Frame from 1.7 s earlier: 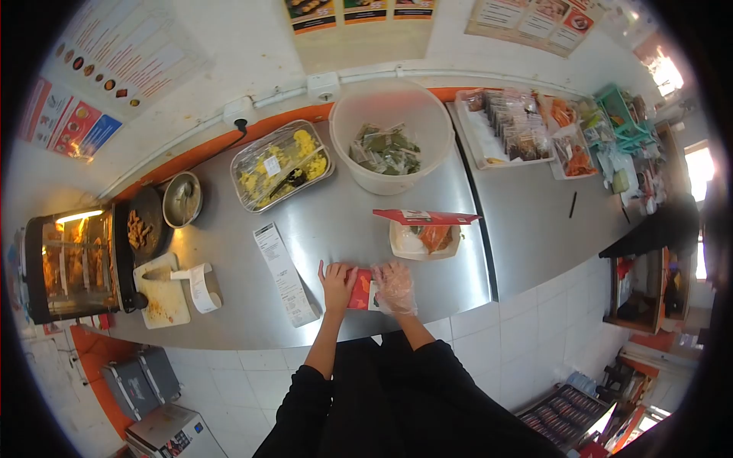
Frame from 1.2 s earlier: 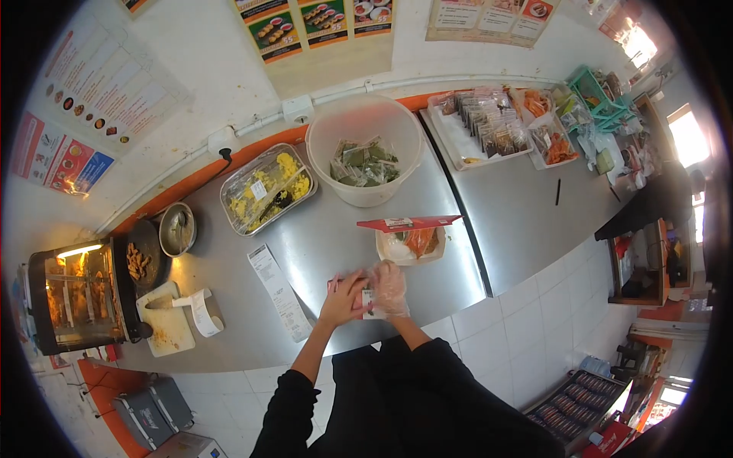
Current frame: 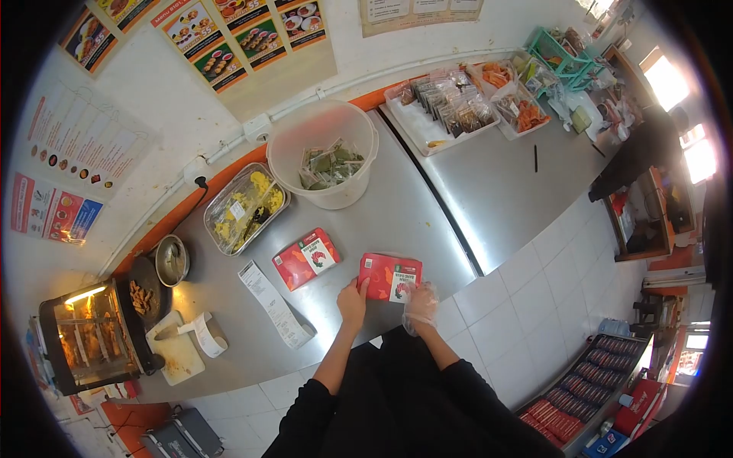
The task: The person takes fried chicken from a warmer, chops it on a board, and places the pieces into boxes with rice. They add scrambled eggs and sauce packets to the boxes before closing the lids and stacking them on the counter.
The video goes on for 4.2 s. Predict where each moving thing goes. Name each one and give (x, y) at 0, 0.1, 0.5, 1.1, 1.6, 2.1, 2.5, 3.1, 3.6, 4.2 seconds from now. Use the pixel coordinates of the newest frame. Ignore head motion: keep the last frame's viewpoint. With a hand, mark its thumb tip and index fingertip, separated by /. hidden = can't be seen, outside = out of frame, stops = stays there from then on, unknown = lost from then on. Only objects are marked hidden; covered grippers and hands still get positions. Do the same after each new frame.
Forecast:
red takeaway box: (306, 259) (306, 259) (306, 259) (306, 259) (306, 259) (306, 259) (306, 259) (306, 259) (306, 259) (364, 254)
red takeaway box: (389, 278) (390, 278) (389, 279) (387, 278) (386, 284) (383, 286) (390, 293) (394, 263) (295, 267) (364, 249)
long paper receipt: (274, 305) (274, 305) (274, 305) (274, 305) (274, 305) (274, 305) (274, 305) (292, 266) (331, 294) (365, 292)
left hand: (368, 280)/(358, 278) (368, 281)/(358, 279) (363, 287)/(355, 273) (363, 255)/(362, 253) (380, 264)/(370, 260) (375, 266)/(365, 263) (286, 316)/(273, 322) (301, 279)/(283, 274) (328, 298)/(306, 300) (351, 267)/(337, 259)
right hand: (410, 285)/(418, 287) (410, 286)/(419, 283) (409, 293)/(423, 276) (411, 253)/(412, 253) (395, 268)/(398, 263) (383, 275)/(387, 259) (388, 292)/(393, 282) (399, 258)/(402, 250) (294, 270)/(291, 249) (382, 238)/(380, 216)

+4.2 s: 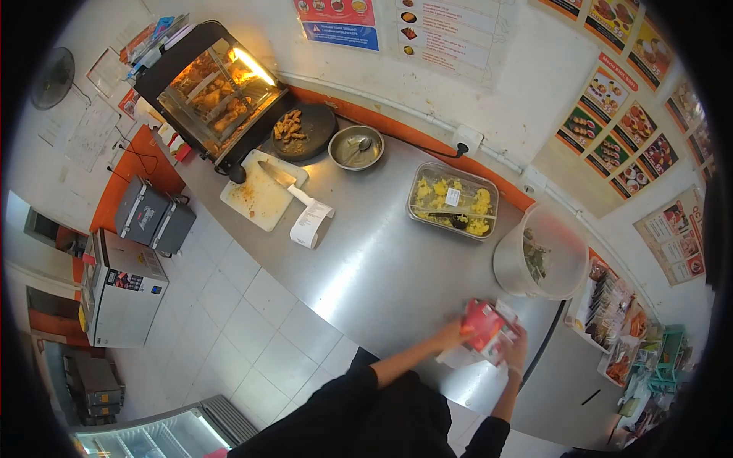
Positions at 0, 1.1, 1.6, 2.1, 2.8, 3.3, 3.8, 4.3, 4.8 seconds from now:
red takeaway box: (490, 331) (530, 362) stops
long paper receipt: (460, 355) hidden hidden hidden hidden hidden (498, 377) stops
white and red box of chicken and rice: hidden (179, 146) (179, 146) (179, 146) (191, 161) (186, 162) (176, 242) (225, 324) (340, 368)
white and red box of chicken and rice: hidden (168, 134) (168, 134) (168, 134) (166, 136) (178, 147) (181, 179) (220, 242) (325, 277)
left hand: (477, 333)/(470, 315) (220, 317)/(214, 302) (173, 270)/(169, 265) (146, 190)/(144, 183) (168, 145)/(169, 140) (173, 143)/(175, 146) (174, 176)/(178, 178) (224, 215)/(233, 215) (318, 247)/(320, 248)
right hand: (502, 337)/(516, 325) (272, 255)/(268, 245) (223, 206)/(224, 205) (180, 166)/(187, 166) (191, 170)/(195, 172) (191, 167)/(196, 167) (178, 260)/(184, 259) (220, 343)/(230, 344) (336, 397)/(348, 398)

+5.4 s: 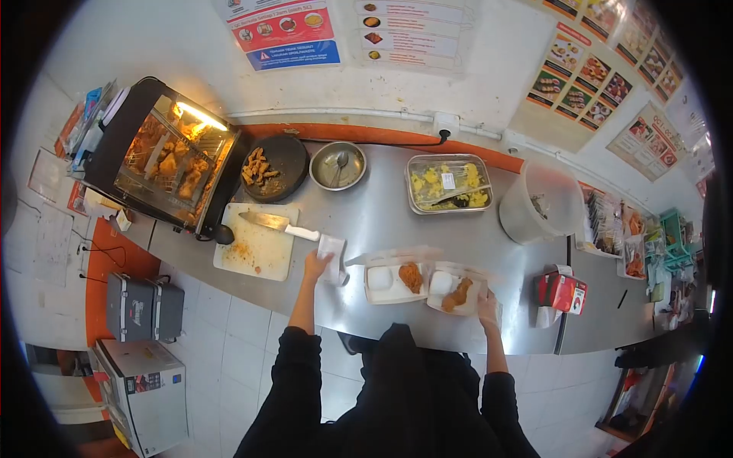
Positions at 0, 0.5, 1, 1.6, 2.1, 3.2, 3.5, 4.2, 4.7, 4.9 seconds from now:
long paper receipt: (332, 256) (463, 225) (536, 304) (490, 319) (499, 298) stops
orange sauce packet: hidden hidden hidden hidden hidden hidden hidden hidden (647, 261) (622, 276)
left hand: (331, 249)/(320, 247) (467, 248)/(457, 218) (544, 303)/(545, 274) (478, 334)/(491, 317) (493, 308)/(498, 297) (499, 315)/(505, 301) (498, 306)/(503, 293) (531, 286)/(536, 275) (629, 268)/(626, 266) (611, 279)/(607, 280)
right hand: (479, 293)/(486, 286) (523, 289)/(539, 281) (540, 315)/(551, 310) (518, 305)/(518, 307) (541, 215)/(542, 211) (492, 302)/(491, 295) (552, 315)/(546, 309) (638, 267)/(639, 267) (646, 261)/(644, 256) (633, 283)/(632, 282)

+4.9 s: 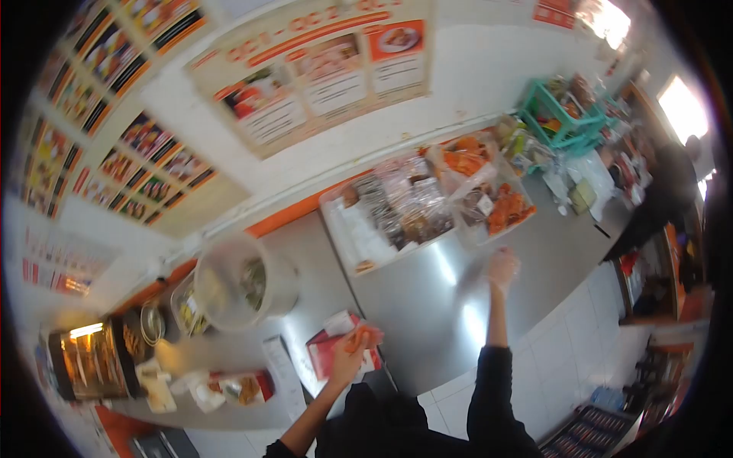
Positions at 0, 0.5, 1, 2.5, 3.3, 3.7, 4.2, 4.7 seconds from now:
white and red box of chicken and rice: (244, 387) (244, 387) (244, 387) (237, 408) (252, 411) (243, 416) stops
green sauce packet: (229, 393) (229, 393) (229, 393) (247, 417) (246, 412) (246, 410) hidden hidden
orange sauce packet: (361, 337) (268, 389) (213, 412) (213, 412) (213, 412) (213, 412) hidden hidden
black pen: (477, 285) (381, 337) (278, 374) (287, 381) stops
left hand: (365, 334)/(370, 330) (235, 390)/(222, 391) (291, 395)/(279, 373) (221, 416)/(215, 404) (240, 413)/(236, 407) (238, 424)/(229, 414) (232, 410)/(233, 402) (229, 400)/(235, 396)
right hand: (496, 252)/(496, 250) (472, 300)/(473, 298) (276, 376)/(278, 376) (244, 426)/(242, 414) (260, 416)/(268, 410) (258, 427)/(254, 407) (249, 399)/(253, 391) (250, 391)/(258, 392)

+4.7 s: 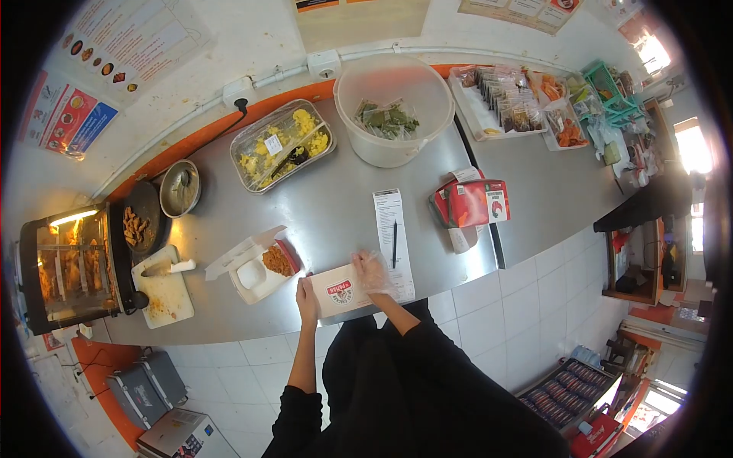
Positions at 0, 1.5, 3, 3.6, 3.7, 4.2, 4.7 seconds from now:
white and red box of chicken and rice: (340, 291) (483, 268) (531, 220) stops
white and red box of chicken and rice: (261, 269) (263, 265) (341, 235) stops
green sauce packet: hidden hidden hidden (376, 127) (365, 191) (338, 252) (338, 252)
left hand: (306, 279)/(310, 276) (266, 289)/(259, 286) (289, 259)/(289, 252) (264, 284)/(264, 278) (259, 275)/(259, 268) (248, 186)/(247, 190) (264, 192)/(264, 200)
right hand: (354, 255)/(359, 259) (497, 256)/(496, 265) (383, 117)/(382, 113) (352, 119)/(346, 113) (337, 176)/(333, 171) (282, 170)/(282, 166) (285, 161)/(290, 158)

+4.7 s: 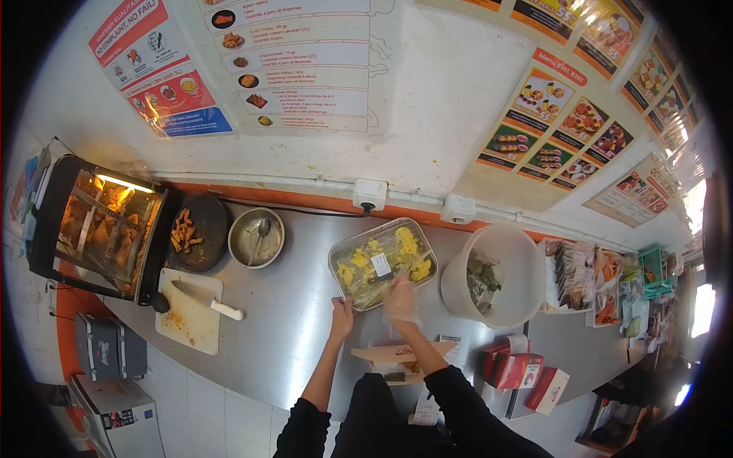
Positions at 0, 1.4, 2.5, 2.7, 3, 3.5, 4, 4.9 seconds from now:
lidded tray of scrambled eggs: (383, 264) (370, 263) (362, 259) (364, 259) (368, 260) (367, 262) (361, 261) (375, 285)
black serving spoon: hidden (380, 273) (347, 292) (368, 286) (359, 296) (402, 278) (407, 286) (411, 380)
left hand: (348, 296)/(343, 300) (344, 294)/(335, 296) (333, 292)/(330, 296) (335, 292)/(331, 297) (339, 291)/(333, 295) (331, 285)/(328, 291) (331, 292)/(311, 285) (373, 361)/(373, 354)
right hand: (388, 288)/(393, 285) (400, 273)/(400, 270) (365, 287)/(365, 285) (378, 285)/(378, 283) (367, 293)/(362, 291) (406, 279)/(403, 279) (422, 290)/(418, 291) (425, 395)/(423, 381)

